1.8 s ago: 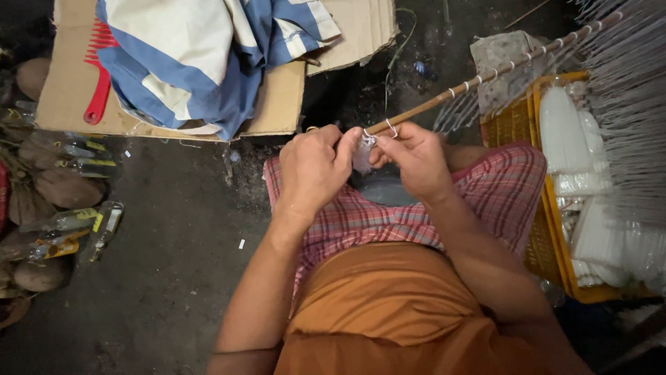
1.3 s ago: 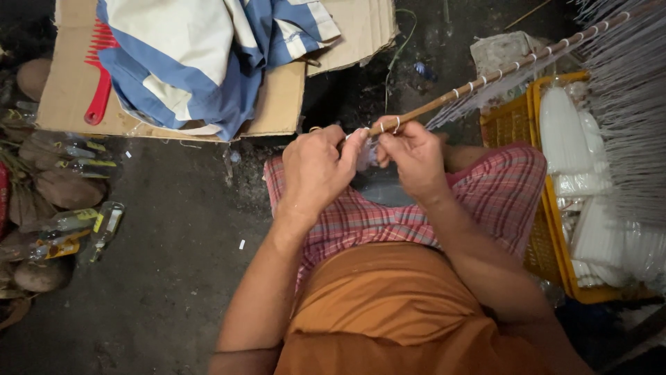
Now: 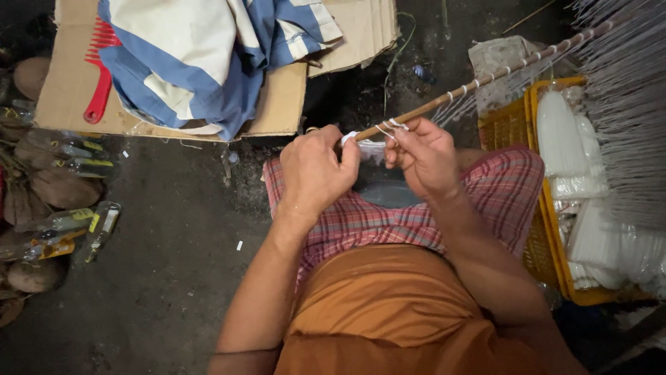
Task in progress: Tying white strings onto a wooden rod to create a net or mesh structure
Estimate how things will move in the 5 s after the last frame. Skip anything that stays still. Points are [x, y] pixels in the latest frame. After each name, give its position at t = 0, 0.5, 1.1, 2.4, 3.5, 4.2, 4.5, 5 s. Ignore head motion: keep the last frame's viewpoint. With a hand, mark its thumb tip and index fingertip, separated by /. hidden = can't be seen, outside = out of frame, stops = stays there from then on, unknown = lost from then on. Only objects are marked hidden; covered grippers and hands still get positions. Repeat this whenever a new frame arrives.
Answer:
wooden rod with many hanging white strings: [473, 84] [477, 81] [507, 82] [491, 49] [483, 63] [483, 75] [469, 68] [472, 76]
left hand: [357, 140]/[341, 150] [364, 137]/[334, 149] [372, 138]/[340, 150] [357, 112]/[330, 123] [365, 130]/[350, 114] [355, 149]/[371, 130] [353, 147]/[370, 126] [353, 148]/[368, 133]
right hand: [399, 130]/[397, 129] [416, 116]/[413, 121] [427, 136]/[417, 138] [418, 146]/[414, 153] [398, 132]/[398, 114] [401, 123]/[399, 124] [385, 141]/[381, 133] [399, 133]/[395, 128]

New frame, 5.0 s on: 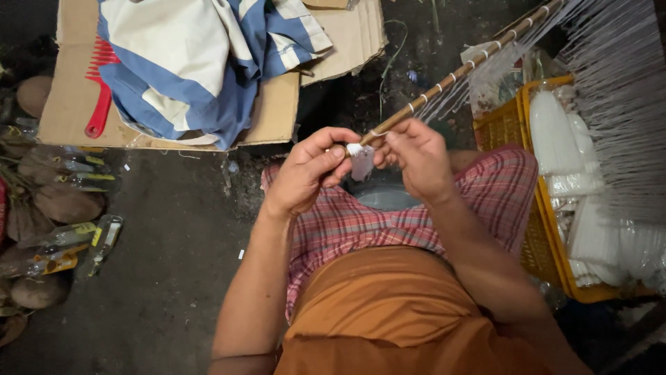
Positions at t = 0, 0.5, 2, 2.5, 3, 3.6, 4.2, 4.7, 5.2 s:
right hand: [388, 135]/[385, 130] [378, 142]/[376, 141] [370, 151]/[370, 145] [381, 140]/[377, 143] [378, 144]/[375, 148] [371, 152]/[371, 151] [372, 150]/[371, 153] [388, 141]/[387, 144] [399, 134]/[396, 136]

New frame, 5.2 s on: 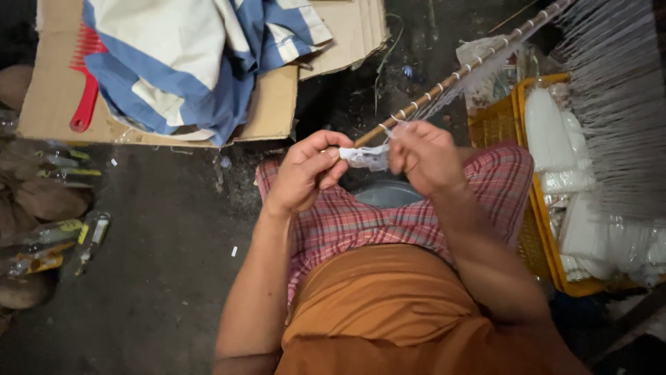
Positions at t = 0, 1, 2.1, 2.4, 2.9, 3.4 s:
wooden rod with many hanging white strings: [458, 75] [474, 69] [480, 45] outside [469, 58] [458, 75]
bundle of white string loops: [362, 157] [364, 149] [357, 141] [332, 117] [306, 145] [299, 145]
left hand: [337, 153]/[349, 141] [352, 140]/[368, 123] [341, 123]/[354, 110] [311, 104]/[327, 87] [265, 123]/[286, 115] [259, 125]/[282, 118]
right hand: [399, 132]/[396, 133] [380, 137]/[377, 136] [374, 156]/[368, 159] [421, 150]/[421, 145] outside [665, 27]/outside

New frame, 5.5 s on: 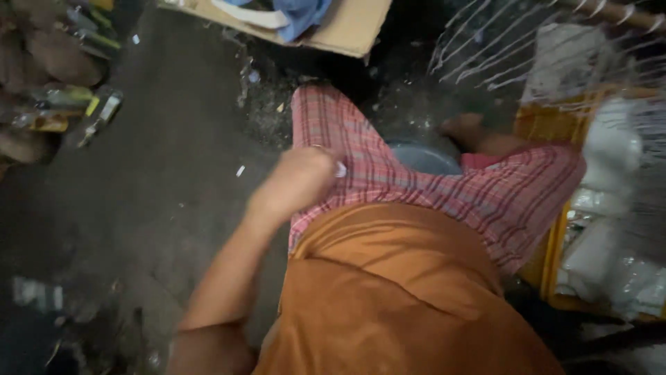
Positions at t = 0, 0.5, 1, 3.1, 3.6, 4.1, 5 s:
bundle of white string loops: [339, 169] [322, 173] stops
left hand: [340, 171]/[329, 166] [458, 22]/[470, 10] [490, 81]/[477, 81] unknown

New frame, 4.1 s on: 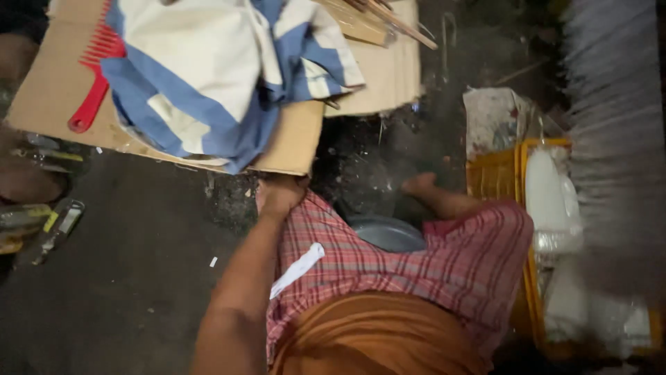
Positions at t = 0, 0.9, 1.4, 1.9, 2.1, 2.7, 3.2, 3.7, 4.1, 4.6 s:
thin brown wooden rod: hidden outside outside [400, 217] [401, 253] [404, 264] [419, 270] [400, 263] [396, 219] [544, 143]
bundle of white string loops: [298, 269] [298, 269] [298, 269] [298, 269] [298, 269] [311, 253] [310, 255] [293, 252] [319, 209] [520, 203]
left hand: [306, 176]/[288, 163] [304, 164]/[286, 156] [299, 172]/[293, 155] [298, 206]/[304, 186] [302, 230]/[307, 224] [302, 239]/[305, 227] [301, 240]/[304, 229] [283, 243]/[286, 230] [315, 205]/[305, 169] [451, 214]/[455, 203]
right hand: [635, 229]/[623, 230] [318, 40]/[315, 39] [456, 78]/[452, 78] [532, 257]/[523, 251] [517, 289]/[504, 277] [509, 297]/[501, 287] [513, 298]/[507, 289] [503, 291]/[500, 283] [495, 261]/[484, 256] [476, 186]/[477, 172]

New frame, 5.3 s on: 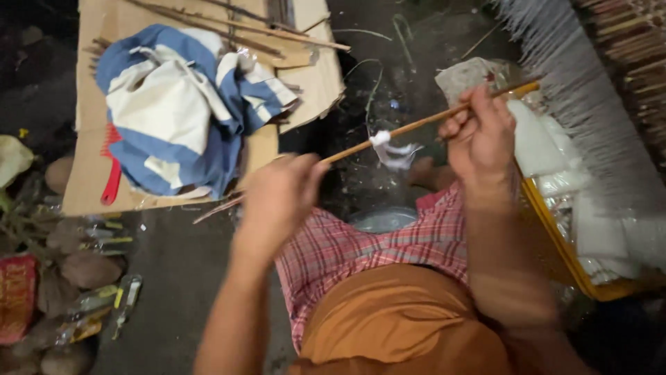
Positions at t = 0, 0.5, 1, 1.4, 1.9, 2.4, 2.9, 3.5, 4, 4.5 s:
thin brown wooden rod: [369, 144] [360, 152] [356, 154] [357, 155] [356, 153] [358, 154] [347, 159] [345, 162] [342, 165] [324, 166]
bundle of white string loops: [391, 151] [356, 170] [357, 170] [356, 170] [354, 173] [351, 178] [345, 179] [340, 184] [351, 188] [323, 181]
left hand: [324, 169]/[319, 171] [343, 163]/[329, 181] [345, 161]/[323, 183] [346, 162]/[326, 185] [344, 162]/[324, 185] [347, 163]/[327, 183] [342, 165]/[320, 186] [338, 166]/[317, 189] [342, 167]/[319, 188] [321, 169]/[305, 189]
right hand: [481, 85]/[466, 97] [371, 161]/[367, 154] [380, 152]/[380, 144] [384, 147]/[382, 142] [375, 150]/[374, 154] [361, 170]/[369, 163] [387, 147]/[380, 150] [390, 157]/[385, 156] [420, 150]/[418, 160] [440, 134]/[438, 145]

